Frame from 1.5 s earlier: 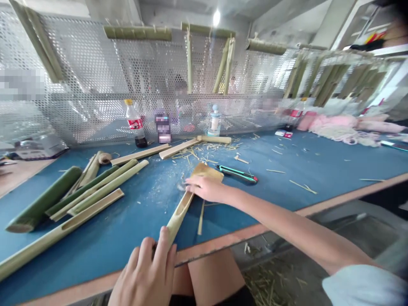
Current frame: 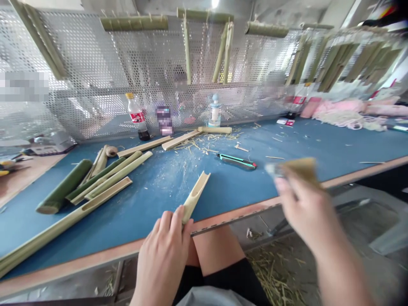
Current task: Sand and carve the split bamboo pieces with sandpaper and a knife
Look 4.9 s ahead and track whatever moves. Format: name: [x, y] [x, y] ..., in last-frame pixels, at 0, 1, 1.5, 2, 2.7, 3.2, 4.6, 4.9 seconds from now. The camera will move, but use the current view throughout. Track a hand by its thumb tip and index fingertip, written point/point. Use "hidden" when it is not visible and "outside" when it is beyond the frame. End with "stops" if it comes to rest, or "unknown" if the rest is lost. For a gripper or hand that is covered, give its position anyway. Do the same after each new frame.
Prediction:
carved split bamboo piece: [187, 209] [197, 213] [199, 212] [194, 212] [192, 211] [193, 208] [195, 213] [194, 213]
tan sandpaper sheet: [298, 172] [228, 169] [226, 168] [214, 178] [223, 169] [220, 161] [233, 167] [232, 169]
left hand: [187, 224]/[184, 211] [191, 231]/[197, 215] [191, 234]/[199, 215] [192, 225]/[193, 211] [187, 228]/[189, 213] [187, 228]/[187, 210] [171, 242]/[189, 216] [170, 242]/[189, 215]
right hand: [278, 184]/[269, 171] [211, 189]/[202, 182] [211, 189]/[203, 185] [205, 190]/[195, 185] [205, 188]/[197, 186] [207, 183]/[198, 181] [217, 187]/[213, 193] [210, 196]/[204, 191]

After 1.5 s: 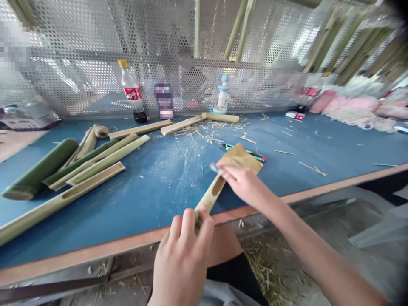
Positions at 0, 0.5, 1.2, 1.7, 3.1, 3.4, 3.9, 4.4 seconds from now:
carved split bamboo piece: [203, 209] [197, 209] [195, 207] [196, 204] [198, 211] [197, 210] [199, 208] [204, 206]
tan sandpaper sheet: [238, 162] [222, 172] [235, 162] [231, 153] [245, 160] [247, 163] [253, 159] [256, 161]
left hand: [192, 234]/[203, 213] [194, 224]/[196, 208] [188, 226]/[191, 209] [188, 227]/[189, 206] [169, 243]/[191, 213] [168, 242]/[191, 212] [170, 243]/[192, 211] [181, 233]/[197, 207]
right hand: [218, 184]/[208, 179] [211, 185]/[199, 178] [212, 183]/[201, 179] [214, 177]/[202, 173] [225, 182]/[219, 188] [218, 192]/[210, 186] [230, 179]/[223, 181] [232, 180]/[229, 183]

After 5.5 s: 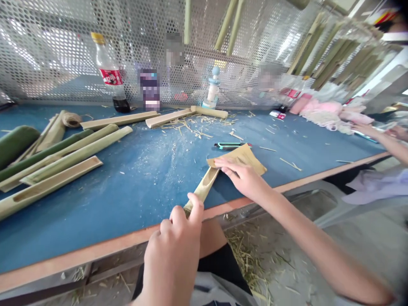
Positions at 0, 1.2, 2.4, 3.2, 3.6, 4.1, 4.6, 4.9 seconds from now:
carved split bamboo piece: [195, 199] [196, 200] [192, 203] [196, 205] [187, 197] [147, 183] stops
tan sandpaper sheet: [241, 160] [246, 169] [225, 161] [226, 165] [247, 152] [214, 162] [183, 169] [185, 173]
left hand: [182, 224]/[191, 201] [178, 225]/[190, 201] [178, 225]/[187, 202] [185, 225]/[190, 203] [168, 221]/[178, 196] [133, 171]/[152, 171] [148, 168]/[162, 173] [147, 170]/[165, 173]
right hand: [219, 181]/[206, 174] [221, 179]/[214, 181] [206, 179]/[194, 181] [213, 181]/[199, 177] [241, 157]/[231, 152] [207, 189]/[190, 187] [159, 201]/[145, 202] [151, 217]/[133, 220]

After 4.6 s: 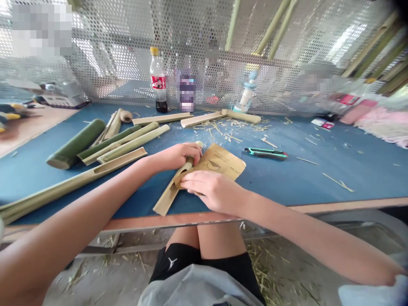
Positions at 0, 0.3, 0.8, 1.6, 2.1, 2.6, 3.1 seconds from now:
carved split bamboo piece: [180, 174] [181, 175] [181, 178] [187, 175] [204, 166] [214, 172] [214, 173]
tan sandpaper sheet: [217, 165] [219, 169] [199, 193] [213, 186] [255, 170] [259, 163] [258, 164]
left hand: [182, 161]/[194, 166] [182, 162]/[196, 167] [182, 163]/[197, 168] [182, 161]/[197, 166] [189, 171]/[189, 166] [209, 181]/[201, 175] [209, 181]/[201, 176]
right hand: [193, 190]/[181, 189] [186, 202]/[171, 202] [179, 222]/[162, 220] [196, 221]/[177, 217] [245, 169]/[237, 161] [228, 164]/[221, 160] [227, 164]/[219, 161]

